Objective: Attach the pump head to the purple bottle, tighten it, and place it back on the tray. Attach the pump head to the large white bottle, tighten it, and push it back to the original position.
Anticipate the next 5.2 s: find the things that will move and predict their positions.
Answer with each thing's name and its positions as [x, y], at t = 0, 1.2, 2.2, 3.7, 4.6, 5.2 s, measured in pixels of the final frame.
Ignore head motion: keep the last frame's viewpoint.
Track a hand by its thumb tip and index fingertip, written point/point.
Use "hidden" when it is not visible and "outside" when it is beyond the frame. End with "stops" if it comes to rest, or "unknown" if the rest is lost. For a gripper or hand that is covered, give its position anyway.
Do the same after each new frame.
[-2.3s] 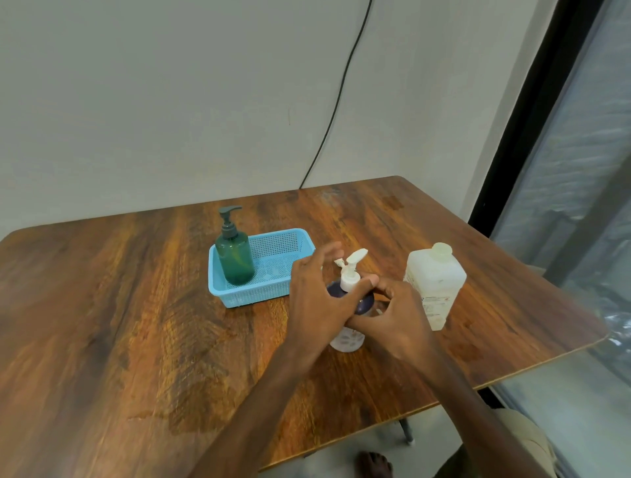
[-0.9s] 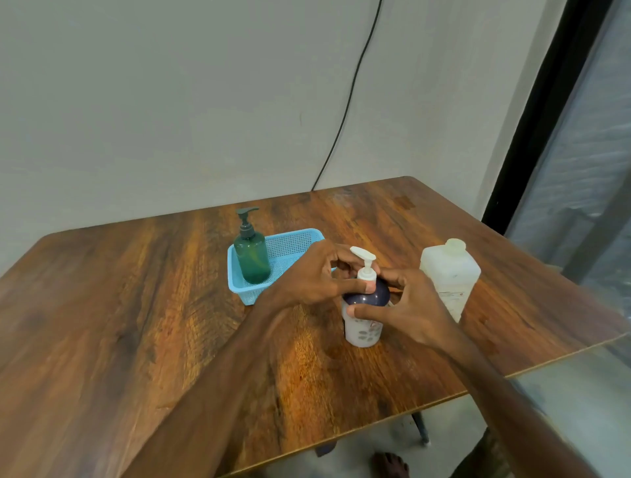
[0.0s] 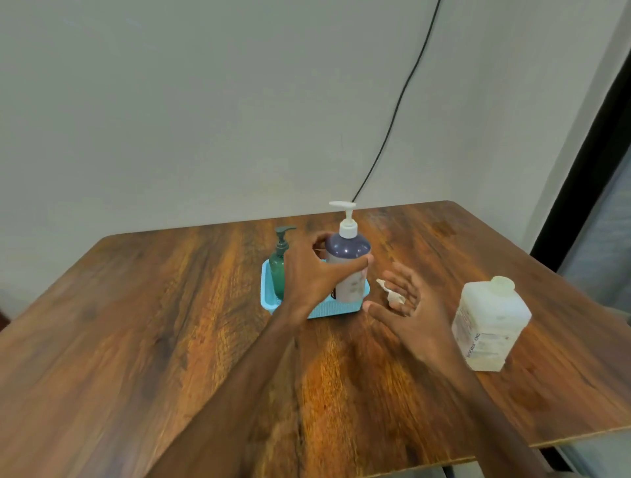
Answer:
small white pump head: [347, 218] [335, 228] stops
white pump head with long tube: [391, 294] [391, 294] [629, 206] [454, 275] [462, 272] [459, 271]
large white bottle: [489, 326] [489, 326] [495, 329] [443, 335] stops
left hand: [367, 257]/[339, 236] [365, 296]/[351, 271] [505, 336]/[488, 283] [453, 340]/[440, 285] [482, 290]/[452, 259] [463, 295]/[451, 267]
right hand: [364, 305]/[392, 262] [385, 303]/[400, 287] [591, 206]/[610, 188] [435, 290]/[452, 272] [430, 317]/[457, 281] [428, 317]/[457, 276]

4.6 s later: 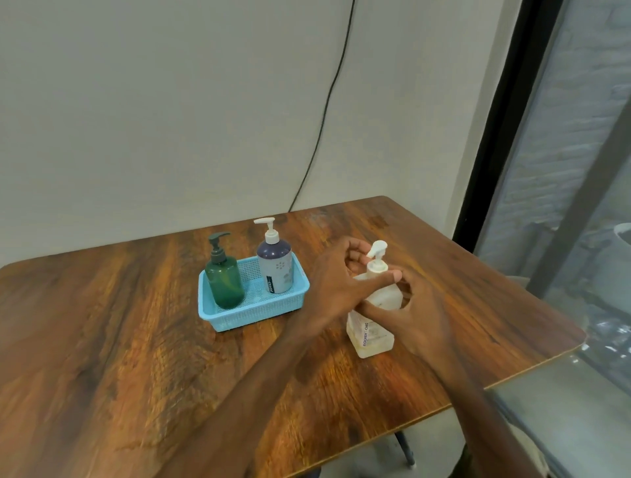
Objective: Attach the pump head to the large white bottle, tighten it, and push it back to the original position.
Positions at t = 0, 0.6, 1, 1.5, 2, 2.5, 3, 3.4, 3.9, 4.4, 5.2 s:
left hand: [398, 272]/[373, 247] [385, 279]/[373, 255] [392, 272]/[381, 258] [379, 280]/[374, 254] [377, 276]/[378, 256] [382, 275]/[375, 254] [382, 278]/[379, 259] [386, 276]/[373, 250] [382, 279]/[379, 255] [374, 272]/[370, 251] [383, 278]/[383, 271]

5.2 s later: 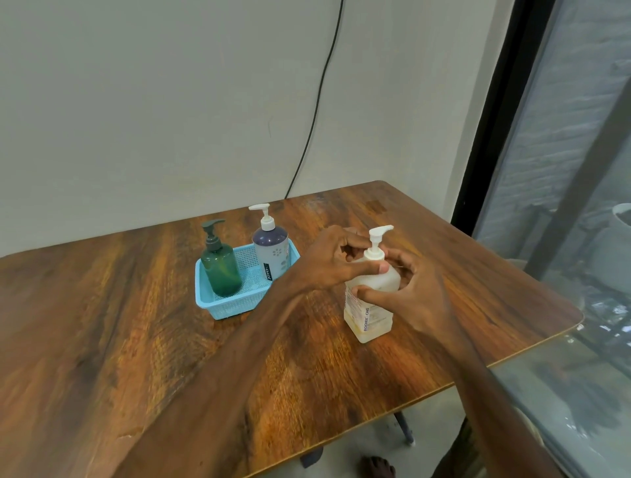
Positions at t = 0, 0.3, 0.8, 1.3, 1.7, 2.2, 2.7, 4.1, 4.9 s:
purple bottle with white label: [272, 252] [272, 252] [272, 252] [272, 252] [272, 252] [265, 235] [261, 215] stops
small white pump head: [265, 216] [265, 216] [265, 216] [265, 216] [265, 216] [259, 200] [254, 185] stops
white pump head with long tube: [376, 244] [375, 243] [416, 232] [413, 234] [413, 234] [413, 234] [413, 234] [399, 197] [378, 151]
large white bottle: [371, 302] [370, 301] [406, 288] [404, 286] [404, 286] [404, 286] [404, 286] [394, 248] [375, 185]
light blue plastic basket tray: [247, 280] [247, 280] [247, 280] [247, 280] [247, 280] [247, 259] [246, 236] stops
green pump bottle: [221, 267] [221, 267] [221, 267] [221, 267] [221, 267] [216, 245] [219, 224] stops
left hand: [381, 262]/[381, 255] [384, 263]/[382, 254] [400, 262]/[390, 234] [336, 286]/[339, 273] [247, 311]/[225, 287] [231, 283]/[222, 275] [231, 256]/[222, 252] [349, 267]/[343, 256] [356, 254]/[348, 224]
right hand: [358, 290]/[376, 246] [358, 291]/[376, 247] [389, 293]/[420, 263] [380, 295]/[439, 249] [282, 303]/[290, 263] [278, 270]/[281, 262] [272, 245]/[275, 239] [382, 266]/[414, 240] [364, 197]/[387, 181]

